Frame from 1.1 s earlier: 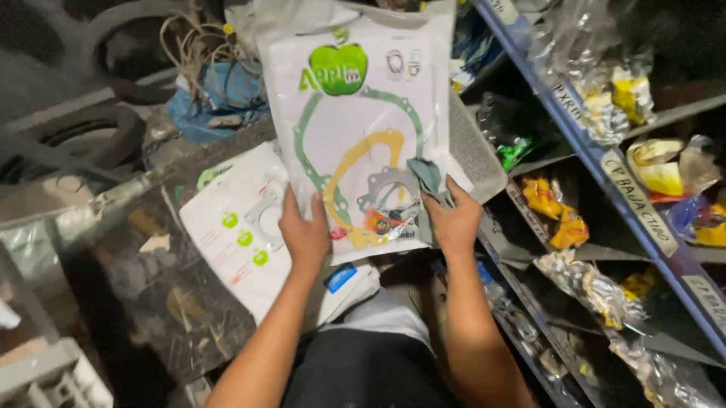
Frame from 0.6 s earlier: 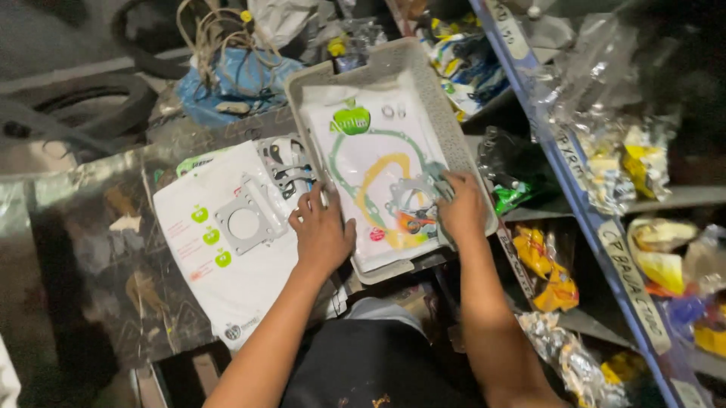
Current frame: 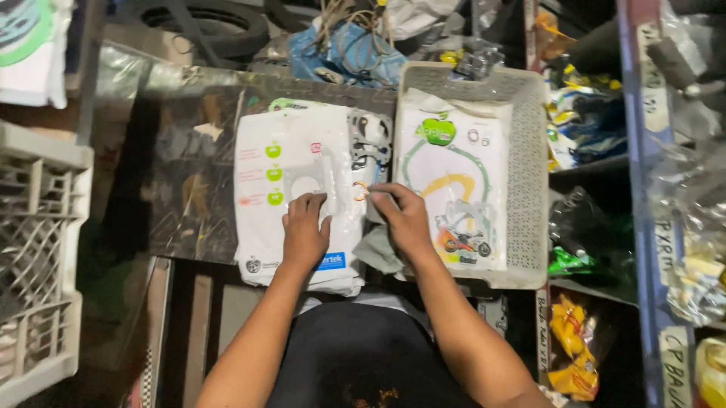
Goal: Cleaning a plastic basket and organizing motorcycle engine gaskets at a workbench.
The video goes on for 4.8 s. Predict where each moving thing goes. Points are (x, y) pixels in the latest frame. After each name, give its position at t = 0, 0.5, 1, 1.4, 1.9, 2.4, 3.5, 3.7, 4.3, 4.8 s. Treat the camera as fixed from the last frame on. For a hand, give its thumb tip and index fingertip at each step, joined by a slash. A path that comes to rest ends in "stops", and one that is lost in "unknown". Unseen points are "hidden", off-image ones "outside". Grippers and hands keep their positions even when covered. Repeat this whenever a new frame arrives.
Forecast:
grey cleaning cloth: (380, 238) (334, 216) (334, 201) (340, 197) (338, 227) (327, 218) (284, 227) (279, 233) (302, 209) (338, 208)
silver metal cylinder gasket: (309, 189) (284, 201) (278, 196) (276, 194) (274, 182) (303, 201) (256, 190) (253, 191) (258, 176) (297, 173)
left hand: (330, 220)/(326, 197) (310, 229)/(293, 196) (288, 199)/(275, 189) (282, 183)/(279, 182) (259, 158)/(282, 169) (286, 180)/(316, 174) (270, 184)/(285, 167) (276, 197)/(284, 167) (293, 185)/(293, 159) (318, 179)/(318, 159)
right hand: (375, 198)/(372, 188) (351, 186)/(352, 175) (349, 193)/(360, 183) (357, 187)/(363, 177) (351, 194)/(352, 178) (347, 207)/(338, 181) (279, 215)/(297, 197) (276, 221)/(298, 204) (282, 211)/(294, 200) (319, 200)/(321, 195)

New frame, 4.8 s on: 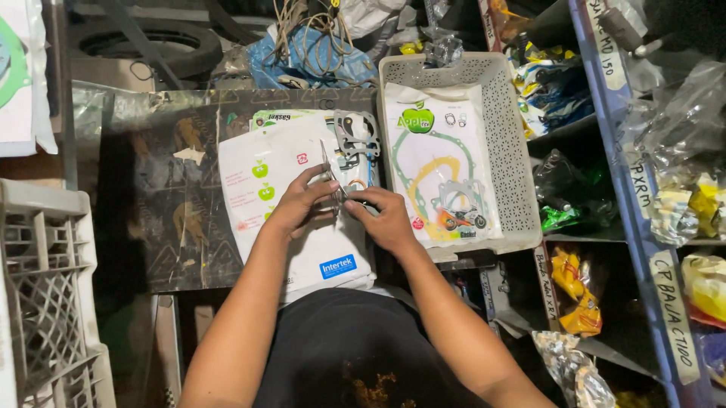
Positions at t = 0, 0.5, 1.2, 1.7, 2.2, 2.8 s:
grey cleaning cloth: (365, 207) (367, 208) (349, 213) (356, 219) (356, 205) (358, 226)
silver metal cylinder gasket: (334, 181) (331, 180) (319, 176) (322, 179) (323, 167) (340, 184)
left hand: (338, 185)/(326, 167) (335, 186)/(324, 163) (316, 186)/(324, 156) (287, 188)/(330, 148) (309, 165)/(327, 171) (334, 176)/(342, 174)
right hand: (346, 204)/(347, 198) (351, 197)/(350, 198) (334, 202)/(333, 200) (329, 219)/(334, 199) (340, 198)/(337, 188) (348, 212)/(347, 198)

